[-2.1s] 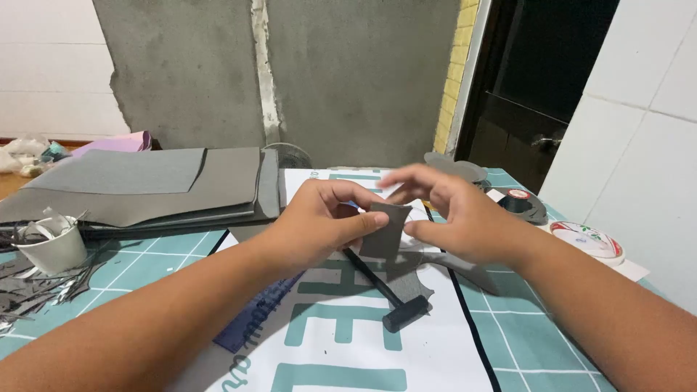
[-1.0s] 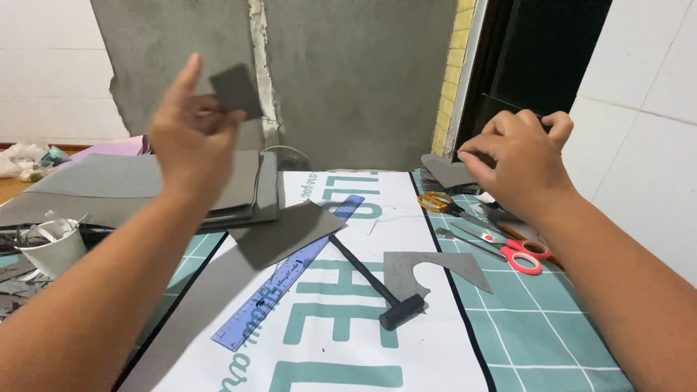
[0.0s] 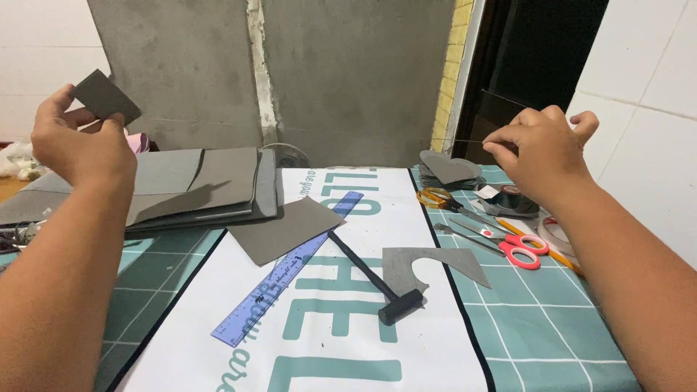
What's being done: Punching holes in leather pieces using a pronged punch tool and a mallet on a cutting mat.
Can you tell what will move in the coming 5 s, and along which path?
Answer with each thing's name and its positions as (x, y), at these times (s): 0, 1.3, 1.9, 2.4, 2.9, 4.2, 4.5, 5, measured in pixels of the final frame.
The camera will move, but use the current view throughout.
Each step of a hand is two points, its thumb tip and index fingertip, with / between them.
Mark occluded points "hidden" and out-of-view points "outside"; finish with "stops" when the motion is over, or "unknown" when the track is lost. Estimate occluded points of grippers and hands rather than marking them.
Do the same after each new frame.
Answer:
small grey leather rectangle: (107, 98) (355, 185) (371, 204) (376, 210) (370, 207) (400, 239) (403, 250) (409, 277)
black mallet: (382, 287) (382, 287) (382, 287) (382, 287) (382, 287) (382, 287) (382, 287) (367, 284)
metal pronged punch: (457, 234) hidden hidden hidden hidden (444, 237) (448, 235) (457, 187)
needle with dark thread: (473, 142) (404, 202) (405, 200) (404, 201) (403, 233) (436, 298) (436, 301) (433, 290)
left hand: (115, 119)/(71, 91) (370, 199)/(375, 185) (380, 197)/(380, 192) (376, 191)/(383, 195) (366, 191)/(375, 195) (402, 253)/(410, 195) (405, 263)/(419, 209) (429, 313)/(435, 268)
right hand: (495, 143)/(487, 150) (427, 198)/(444, 198) (404, 213)/(403, 213) (403, 209)/(401, 211) (422, 204)/(424, 192) (461, 242)/(463, 245) (469, 238)/(474, 247) (452, 193)/(447, 192)

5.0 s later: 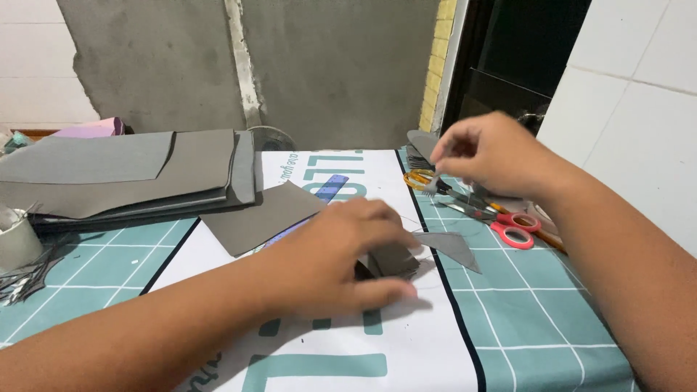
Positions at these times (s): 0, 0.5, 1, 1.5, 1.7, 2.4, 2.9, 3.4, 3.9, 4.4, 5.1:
small grey leather rectangle: (392, 259) (369, 256) (372, 254) (395, 269) (399, 288) (392, 288) (389, 265) (403, 287) stops
black mallet: (347, 273) (331, 267) (330, 260) (340, 204) stops
metal pronged punch: (444, 163) (464, 122) (415, 227) (442, 217) (437, 214) (433, 181) (459, 141) (424, 249) (418, 261) stops
grey leather scrap with curved cutout: (438, 242) (424, 255) (434, 277) (434, 277) (434, 277) (411, 222) (397, 220) stops
needle with dark thread: (417, 273) (414, 261) (398, 268) (408, 241) (402, 210) stops
left hand: (412, 297)/(420, 249) (342, 300)/(391, 247) (352, 299)/(364, 238) (363, 297)/(391, 247) (370, 295)/(393, 270) (372, 296)/(397, 286) (425, 296)/(408, 264) (398, 289)/(400, 278) (395, 295)/(399, 288) (393, 295)/(397, 287) (393, 295)/(394, 287)
right hand: (438, 169)/(433, 168) (460, 98)/(450, 114) (404, 264)/(420, 267) (432, 257)/(432, 265) (436, 243)/(415, 256) (422, 222)/(455, 205) (449, 130)/(431, 157) (420, 231)/(409, 256) (412, 249)/(407, 270) (406, 251)/(409, 272) (407, 254)/(413, 280)

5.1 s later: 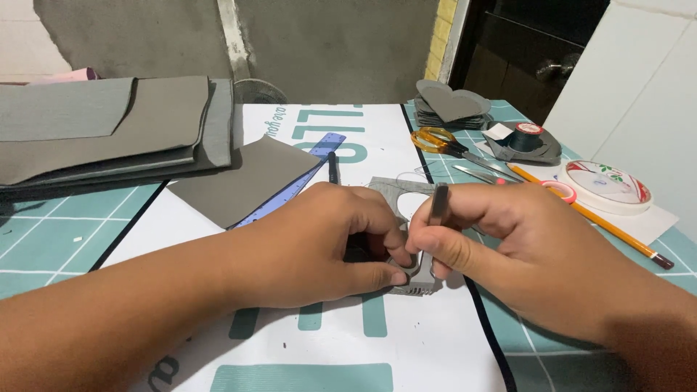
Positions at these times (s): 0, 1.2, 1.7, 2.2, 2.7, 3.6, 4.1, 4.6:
small grey leather rectangle: (408, 277) (407, 258) (406, 260) (395, 245) (362, 142) (347, 145) (365, 179) (396, 269)
metal pronged punch: (431, 242) (429, 224) (426, 222) (421, 221) (407, 123) (441, 227) (469, 249) (451, 160)
grey leather scrap with curved cutout: (401, 188) (401, 188) (401, 188) (401, 188) (401, 188) (401, 188) (424, 224) (442, 250)
needle with dark thread: (412, 175) hidden hidden hidden (414, 180) (397, 147) (402, 162) (405, 214)
left hand: (398, 281)/(399, 271) (398, 273)/(400, 256) (387, 262)/(402, 253) (392, 280)/(401, 226) (348, 155)/(361, 139) (338, 146)/(344, 116) (359, 162)/(370, 147) (391, 261)/(408, 244)
right hand: (417, 232)/(423, 262) (420, 213)/(420, 238) (415, 212)/(417, 237) (414, 215)/(420, 244) (399, 111)/(386, 134) (469, 240)/(414, 251) (483, 265)/(433, 290) (447, 145)/(419, 196)

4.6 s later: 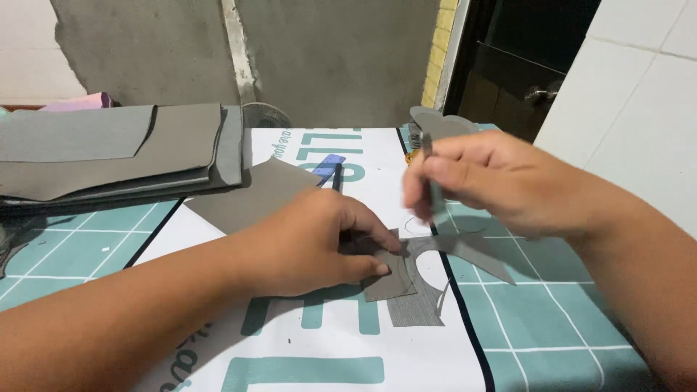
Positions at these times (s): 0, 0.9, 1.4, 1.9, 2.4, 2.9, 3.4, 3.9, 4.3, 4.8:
small grey leather rectangle: (389, 275) (391, 284) (395, 285) (393, 280) (395, 278) (395, 277) (395, 277) (395, 277) (378, 237) (378, 237)
metal pronged punch: (431, 180) (442, 162) (460, 134) (415, 239) (418, 242) (418, 243) (420, 240) (424, 241) (420, 244) (413, 246)
left hand: (384, 268)/(400, 254) (365, 280)/(393, 300) (375, 304)/(378, 295) (376, 299)/(389, 294) (375, 298)/(388, 296) (376, 299)/(389, 293) (375, 301)/(388, 293) (375, 302)/(388, 294) (393, 233)/(386, 249) (440, 215)/(432, 209)
right hand: (427, 167)/(407, 210) (430, 134)/(431, 171) (460, 120)/(443, 147) (407, 240)/(410, 255) (407, 248)/(409, 260) (405, 253)/(429, 283) (409, 244)/(437, 284) (408, 256)/(413, 277) (406, 260)/(411, 280) (425, 254)/(410, 274)

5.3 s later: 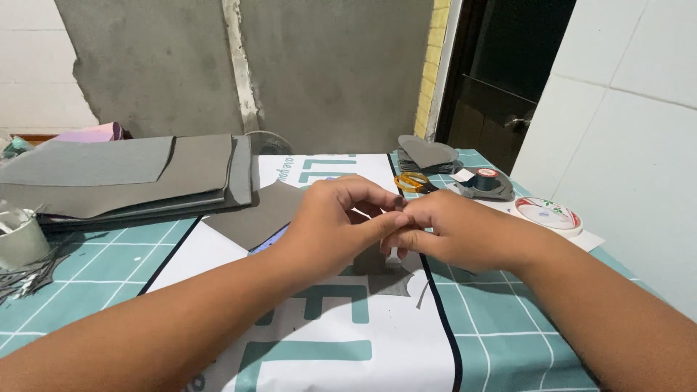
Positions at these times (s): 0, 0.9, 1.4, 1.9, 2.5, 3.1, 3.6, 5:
black mallet: hidden hidden hidden hidden hidden hidden (376, 148) (420, 147)
metal pronged punch: (395, 232) (381, 207) (382, 207) (385, 208) stops
left hand: (404, 219)/(399, 213) (383, 213)/(386, 203) (388, 210)/(382, 216) (388, 216)/(389, 208) (386, 214)/(384, 207) (384, 218)/(382, 211) (387, 224)/(384, 216) (383, 226)/(381, 219)
right hand: (397, 239)/(391, 256) (459, 190)/(461, 195) (489, 216)/(487, 222) (415, 190)/(404, 171) (398, 199)/(379, 187) (339, 195)/(344, 192) (389, 157)/(387, 164) (429, 157)/(438, 165)

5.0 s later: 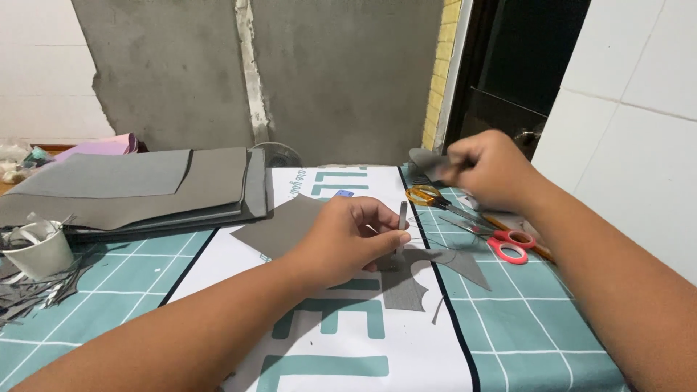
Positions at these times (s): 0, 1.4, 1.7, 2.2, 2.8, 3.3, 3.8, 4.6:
small grey leather rectangle: (389, 261) (389, 261) (389, 261) (370, 246) stops
black mallet: (438, 166) (441, 195) (399, 195) (417, 147) (421, 182) (425, 179) (596, 23) hidden
metal pronged punch: (402, 230) (395, 218) (391, 218) stops
left hand: (403, 243)/(400, 236) (400, 217)/(394, 223) (396, 217)/(388, 225) (386, 217)/(384, 213) (392, 215)/(381, 223) stops
right hand: (446, 175)/(456, 183) (458, 256)/(489, 223) (399, 277)/(442, 235) (448, 193)/(444, 208) (478, 207)/(481, 229) (480, 210)/(493, 240) (596, 53)/(571, 66) (506, 206)/(487, 224)

